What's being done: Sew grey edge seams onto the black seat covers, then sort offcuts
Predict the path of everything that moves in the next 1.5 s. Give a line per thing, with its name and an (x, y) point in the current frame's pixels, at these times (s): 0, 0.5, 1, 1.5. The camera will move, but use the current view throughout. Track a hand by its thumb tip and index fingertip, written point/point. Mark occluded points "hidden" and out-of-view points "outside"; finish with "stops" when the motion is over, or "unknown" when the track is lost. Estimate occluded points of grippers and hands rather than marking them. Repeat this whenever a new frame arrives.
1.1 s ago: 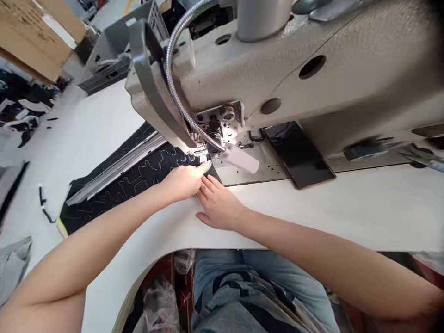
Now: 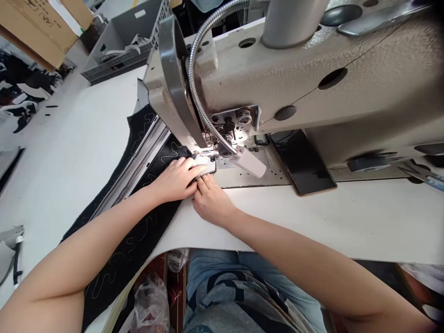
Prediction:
black seat cover with orange stripe: (132, 208) (135, 215) (135, 215) (115, 235)
left hand: (194, 182)/(206, 169) (192, 175)/(209, 169) (198, 167)/(210, 161) (193, 169)/(194, 176)
right hand: (194, 195)/(193, 186) (190, 200)/(192, 183) (191, 200)/(191, 183) (194, 200)/(190, 197)

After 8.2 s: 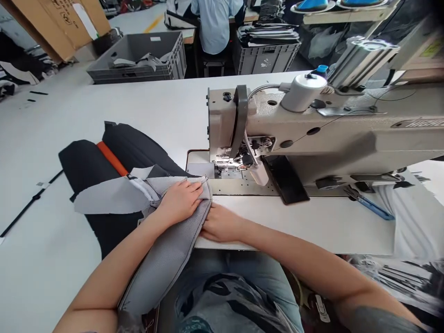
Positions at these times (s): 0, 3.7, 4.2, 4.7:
black seat cover with orange stripe: (125, 185) hidden (145, 168) (146, 167)
grey fabric side panel: (170, 242) hidden (180, 226) (179, 226)
long grey edge strip: hidden outside (264, 276) (204, 246)
right hand: (197, 230)/(196, 224) (439, 313)/(433, 320) (254, 217)/(245, 212) (223, 198)/(219, 188)

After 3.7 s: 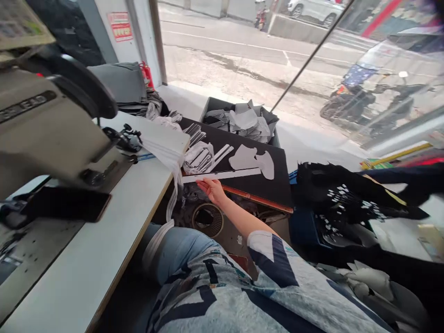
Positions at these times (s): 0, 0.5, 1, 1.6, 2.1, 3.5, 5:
long grey edge strip: (221, 176) (109, 330) outside outside outside outside outside
right hand: (201, 178)/(204, 181) (46, 311)/(38, 319) outside outside (36, 327)/(43, 325) outside outside

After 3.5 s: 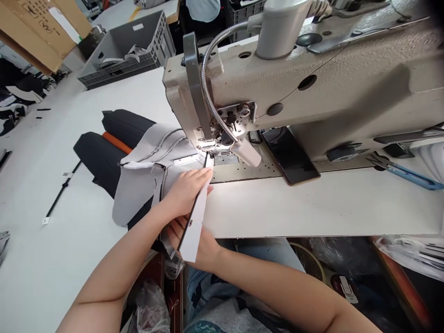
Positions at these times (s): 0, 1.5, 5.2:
black seat cover with orange stripe: (135, 166) (141, 159) (115, 304)
grey fabric side panel: (177, 190) (189, 160) hidden
long grey edge strip: (198, 211) (212, 173) hidden
left hand: (209, 186)/(213, 173) (209, 187)/(212, 177) (125, 195)/(126, 197)
right hand: (176, 241)/(170, 230) (217, 206)/(211, 195) (184, 199)/(175, 183)

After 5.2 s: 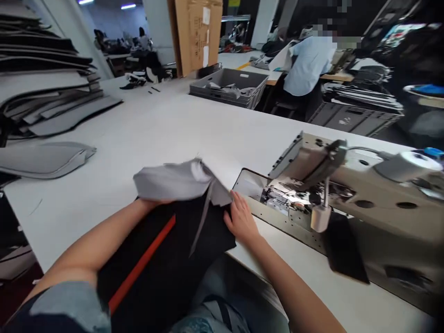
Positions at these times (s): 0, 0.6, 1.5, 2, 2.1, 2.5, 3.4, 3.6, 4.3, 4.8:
black seat cover with orange stripe: (163, 250) (137, 200) (129, 209) (129, 209) (129, 209) (129, 209) (173, 188) (180, 190) (196, 204) (198, 201)
curved grey fabric panel: (45, 157) (45, 157) (60, 169) (195, 208) (197, 216) (215, 209) (208, 206) (214, 210) (237, 227) (239, 226)
left hand: (187, 177)/(182, 177) (137, 154)/(136, 146) (51, 171)/(49, 164) (194, 202)/(197, 184) (198, 208)/(200, 189) (209, 198)/(207, 178) (225, 189)/(235, 191) (230, 187)/(244, 189) (258, 202)/(257, 204) (261, 202)/(258, 204)
right hand: (227, 211)/(227, 194) (188, 207)/(184, 192) (191, 203)/(192, 188) unknown

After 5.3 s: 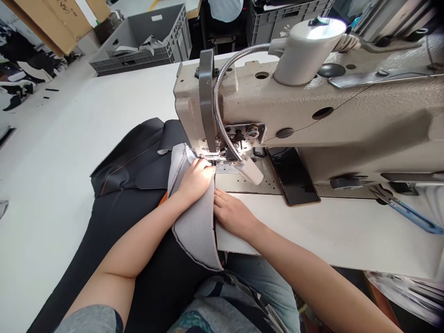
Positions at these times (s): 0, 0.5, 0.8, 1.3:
left hand: (210, 171)/(212, 173) (210, 172)/(212, 172) (211, 173)/(213, 173) (225, 186)/(219, 187)
right hand: (210, 207)/(208, 208) (210, 219)/(213, 216) (210, 215)/(210, 214) (215, 212)/(214, 215)

